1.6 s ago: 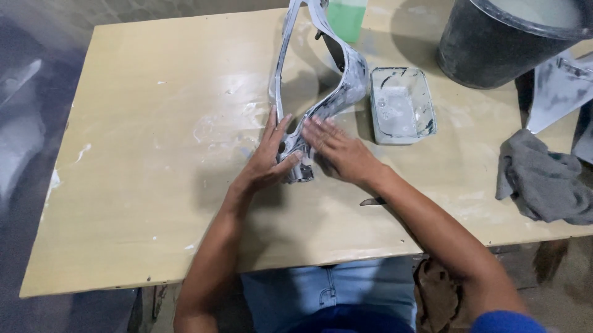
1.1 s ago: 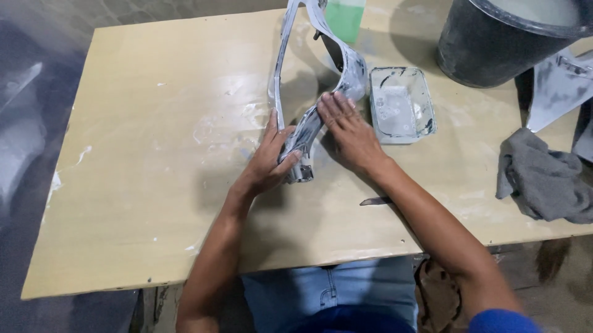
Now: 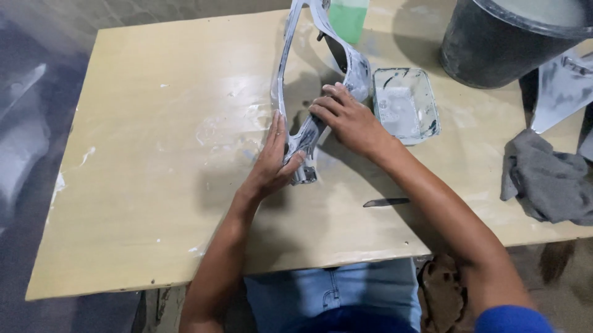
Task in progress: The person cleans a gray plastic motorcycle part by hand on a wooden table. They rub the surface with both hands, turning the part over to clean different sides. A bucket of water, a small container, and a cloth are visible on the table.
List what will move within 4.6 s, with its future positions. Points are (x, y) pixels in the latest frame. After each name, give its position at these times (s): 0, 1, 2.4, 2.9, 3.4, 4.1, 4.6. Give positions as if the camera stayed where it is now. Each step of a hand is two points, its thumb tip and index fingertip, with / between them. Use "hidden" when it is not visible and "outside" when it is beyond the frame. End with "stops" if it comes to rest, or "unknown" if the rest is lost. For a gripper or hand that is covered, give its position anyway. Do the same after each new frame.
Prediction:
gray plastic motorcycle fairing: (347, 87) (345, 92) (344, 90) (333, 102) (323, 109) (311, 120) (305, 120)
left hand: (303, 155)/(285, 117) (298, 154)/(298, 125) (286, 153)/(294, 127) (269, 155)/(279, 130) (285, 153)/(274, 114) (314, 147)/(288, 115) (315, 152)/(297, 107)
right hand: (327, 119)/(312, 107) (314, 161)/(297, 139) (326, 140)/(315, 113) (341, 122)/(337, 88) (333, 141)/(328, 99) (328, 139)/(319, 103) (311, 153)/(306, 114)

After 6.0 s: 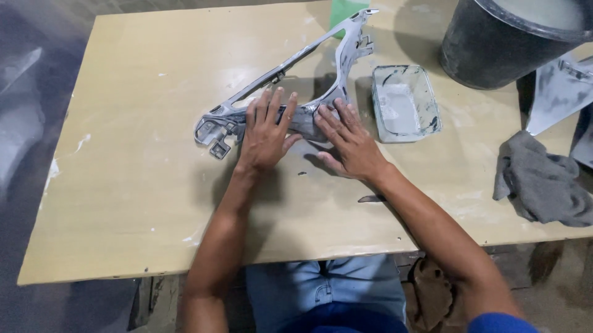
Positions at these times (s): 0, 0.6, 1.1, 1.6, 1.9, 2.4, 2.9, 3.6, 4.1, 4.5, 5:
left hand: (300, 135)/(296, 95) (309, 135)/(296, 96) (327, 141)/(313, 100) (319, 144)/(312, 101) (318, 146)/(313, 99) (318, 151)/(302, 99) (314, 149)/(300, 100) (318, 147)/(306, 94) (320, 142)/(307, 100) (316, 142)/(296, 99) (307, 148)/(298, 96)
right hand: (317, 154)/(314, 118) (322, 146)/(319, 112) (332, 141)/(327, 109) (322, 163)/(313, 126) (318, 164)/(309, 126) (323, 153)/(322, 119) (311, 157)/(306, 124) (319, 154)/(315, 122) (325, 135)/(324, 101) (322, 135)/(319, 103) (317, 157)/(309, 124)

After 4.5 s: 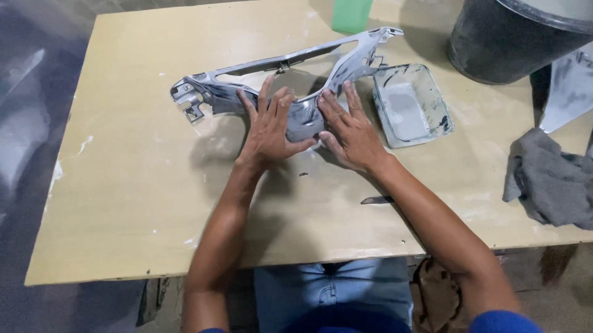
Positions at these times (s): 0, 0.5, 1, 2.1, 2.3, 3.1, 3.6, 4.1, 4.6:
small clear plastic container: (411, 105) (411, 105) (411, 105) (412, 113) (421, 113) (432, 115) stops
right hand: (321, 134)/(317, 101) (316, 156)/(307, 123) (323, 141)/(314, 110) (338, 123)/(341, 91) (348, 116)/(351, 109) (354, 112)/(357, 94) (340, 107)/(326, 97) (319, 135)/(308, 115) (313, 146)/(305, 119)

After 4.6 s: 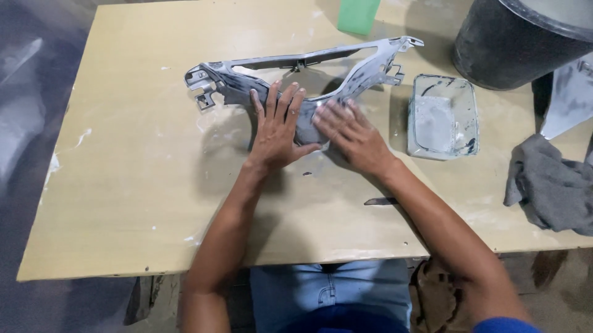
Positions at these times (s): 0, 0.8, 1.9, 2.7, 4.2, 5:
right hand: (320, 144)/(314, 117) (327, 148)/(320, 118) (318, 159)/(312, 126) (326, 149)/(318, 121) (331, 139)/(327, 110) (332, 129)/(327, 103)

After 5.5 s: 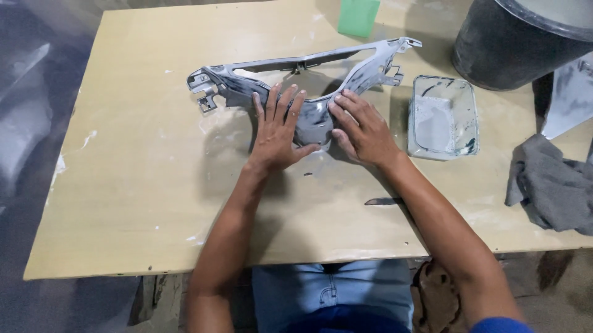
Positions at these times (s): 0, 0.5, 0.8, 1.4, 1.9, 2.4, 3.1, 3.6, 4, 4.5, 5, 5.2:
right hand: (335, 130)/(329, 106) (335, 142)/(328, 115) (338, 129)/(331, 102) (337, 147)/(329, 120) (340, 141)/(332, 117) (339, 132)/(333, 107) (332, 150)/(323, 122) (325, 145)/(317, 115) (325, 146)/(319, 117) (330, 131)/(332, 96) (319, 153)/(314, 118) (327, 137)/(328, 102)

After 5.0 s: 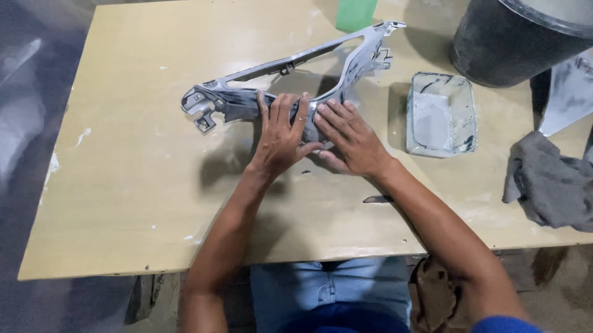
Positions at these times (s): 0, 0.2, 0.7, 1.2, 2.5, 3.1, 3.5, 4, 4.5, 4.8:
right hand: (317, 153)/(312, 117) (325, 136)/(326, 101) (321, 148)/(312, 119) (332, 130)/(334, 96) (336, 133)/(331, 103) (337, 139)/(322, 119) (335, 137)/(331, 107) (335, 140)/(332, 108) (335, 148)/(327, 118) (332, 154)/(325, 123)

